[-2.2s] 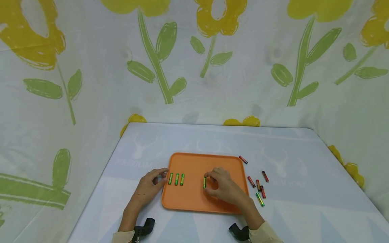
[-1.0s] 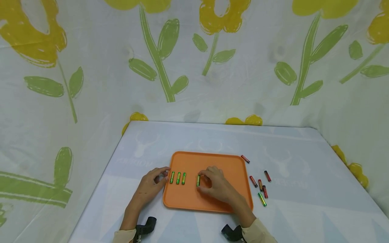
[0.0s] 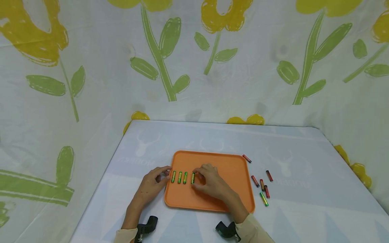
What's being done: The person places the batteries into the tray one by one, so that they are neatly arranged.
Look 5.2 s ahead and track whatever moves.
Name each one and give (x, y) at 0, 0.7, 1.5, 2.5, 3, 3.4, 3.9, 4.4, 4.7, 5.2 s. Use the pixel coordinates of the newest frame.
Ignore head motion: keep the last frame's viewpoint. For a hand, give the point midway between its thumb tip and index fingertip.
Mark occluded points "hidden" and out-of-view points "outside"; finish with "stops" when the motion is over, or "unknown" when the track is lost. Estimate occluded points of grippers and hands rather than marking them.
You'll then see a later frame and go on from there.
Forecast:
green battery: (264, 199) (264, 199) (264, 199) (264, 199) (264, 199) (264, 198) (257, 195) (247, 190) (238, 187) (228, 184)
right hand: (190, 181) (193, 182) (223, 192) (259, 200) (263, 201) (262, 201) (256, 198) (246, 194) (237, 191) (226, 188)

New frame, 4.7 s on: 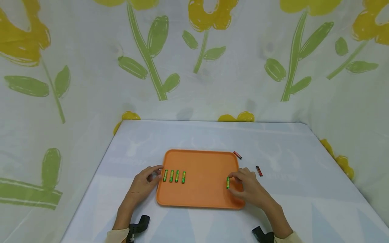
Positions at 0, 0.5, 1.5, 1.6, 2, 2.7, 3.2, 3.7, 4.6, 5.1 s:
green battery: (228, 183) (218, 180) (202, 179) (200, 179) (196, 178) (191, 177) stops
right hand: (228, 187) (217, 185) (201, 183) (199, 183) (194, 181) (190, 180) (189, 181) (189, 181) (207, 179) (227, 177)

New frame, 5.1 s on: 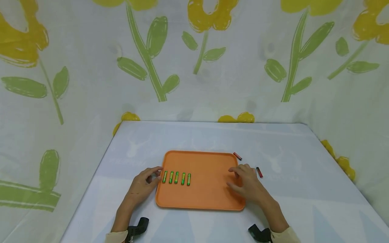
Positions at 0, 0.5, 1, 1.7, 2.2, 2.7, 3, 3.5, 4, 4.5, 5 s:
red and black battery: (246, 179) (246, 179) (246, 179) (246, 179) (245, 178) (239, 179) (234, 180) (220, 181) (210, 181) (203, 181) (200, 180)
right hand: (227, 179) (241, 178) (246, 180) (245, 181) (244, 182) (239, 183) (233, 184) (219, 185) (209, 185) (202, 184) (198, 183)

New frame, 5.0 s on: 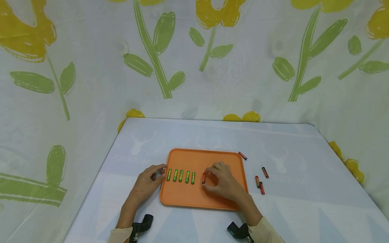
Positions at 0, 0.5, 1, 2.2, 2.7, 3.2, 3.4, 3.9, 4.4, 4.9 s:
right hand: (202, 181) (199, 181) (198, 181) (207, 180) (221, 182) (237, 182) (243, 183) (253, 183) stops

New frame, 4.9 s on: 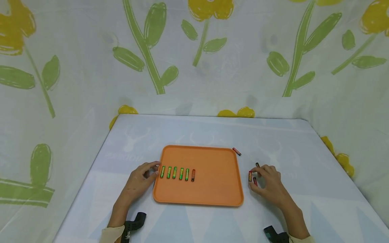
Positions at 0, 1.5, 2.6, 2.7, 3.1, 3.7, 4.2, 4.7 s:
orange-red and black battery: (250, 176) (218, 176) (205, 176) (204, 176) (202, 176) stops
right hand: (249, 180) (218, 179) (204, 179) (203, 179) (200, 178) (199, 179) (198, 179) (208, 178)

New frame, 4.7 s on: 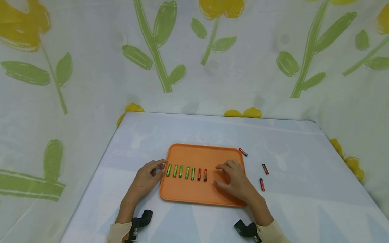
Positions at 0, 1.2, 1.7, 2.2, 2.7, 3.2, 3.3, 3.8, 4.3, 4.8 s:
red and black battery: (262, 184) (262, 184) (262, 184) (263, 184) (259, 182) (250, 179) (248, 179) (238, 177) (231, 176) (224, 175)
right hand: (214, 177) (250, 181) (260, 186) (262, 186) (259, 184) (250, 182) (248, 182) (238, 180) (230, 179) (223, 178)

